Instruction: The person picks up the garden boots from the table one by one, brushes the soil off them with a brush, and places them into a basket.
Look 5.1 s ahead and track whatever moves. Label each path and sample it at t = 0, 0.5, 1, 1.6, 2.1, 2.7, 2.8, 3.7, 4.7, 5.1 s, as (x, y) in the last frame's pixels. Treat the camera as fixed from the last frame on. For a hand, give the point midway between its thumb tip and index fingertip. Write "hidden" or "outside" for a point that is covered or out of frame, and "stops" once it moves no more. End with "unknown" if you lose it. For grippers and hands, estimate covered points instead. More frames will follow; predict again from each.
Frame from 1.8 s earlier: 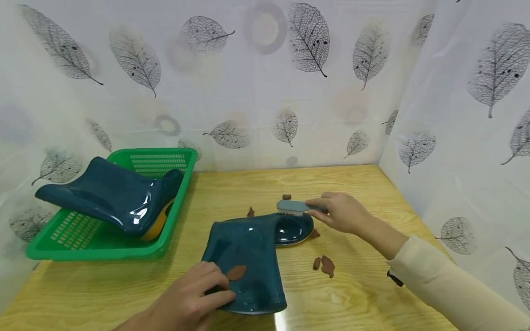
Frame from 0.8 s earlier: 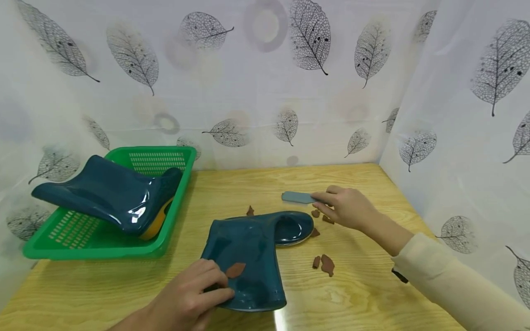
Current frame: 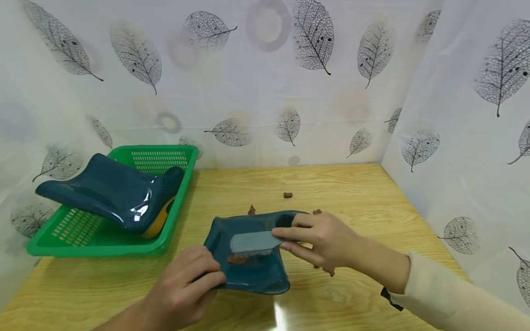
gray-blue scrub brush: (265, 241) (264, 240) (263, 238) (264, 248) (267, 246) (266, 241) (264, 252) (266, 247) (265, 237) (264, 243)

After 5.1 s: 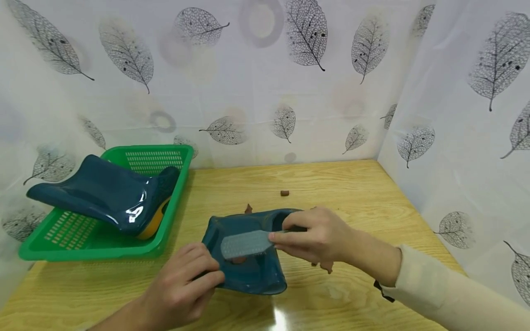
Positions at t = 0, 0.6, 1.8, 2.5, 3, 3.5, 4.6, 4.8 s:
gray-blue scrub brush: (258, 243) (264, 234) (262, 237) (259, 248) (262, 240) (265, 231) (260, 238) (259, 230)
flat brown soil clump: (237, 260) (237, 260) (237, 257) (236, 256) (236, 254) (236, 251) stops

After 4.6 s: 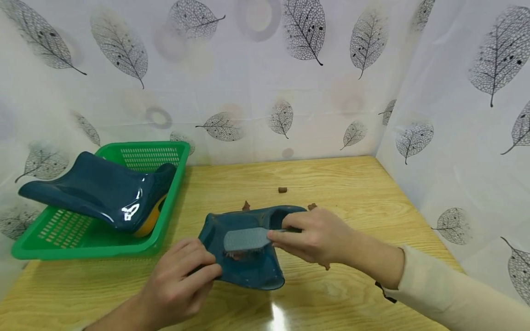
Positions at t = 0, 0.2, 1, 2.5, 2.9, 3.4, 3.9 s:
gray-blue scrub brush: (258, 238) (258, 230) (263, 231) (263, 213) (273, 186) (269, 201) (279, 188)
flat brown soil clump: (236, 254) (235, 250) (233, 249) hidden (254, 202) stops
right hand: (270, 241) (271, 237) (279, 236) (277, 216) (278, 195) (277, 202) (288, 194)

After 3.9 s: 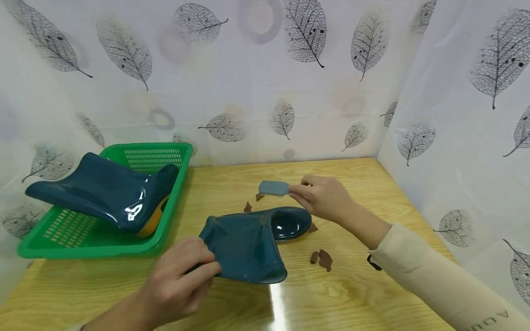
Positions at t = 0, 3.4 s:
dark teal rubber boot: (249, 242) (100, 205)
gray-blue scrub brush: (280, 188) (360, 201)
left hand: (218, 271) (8, 165)
right hand: (289, 195) (369, 210)

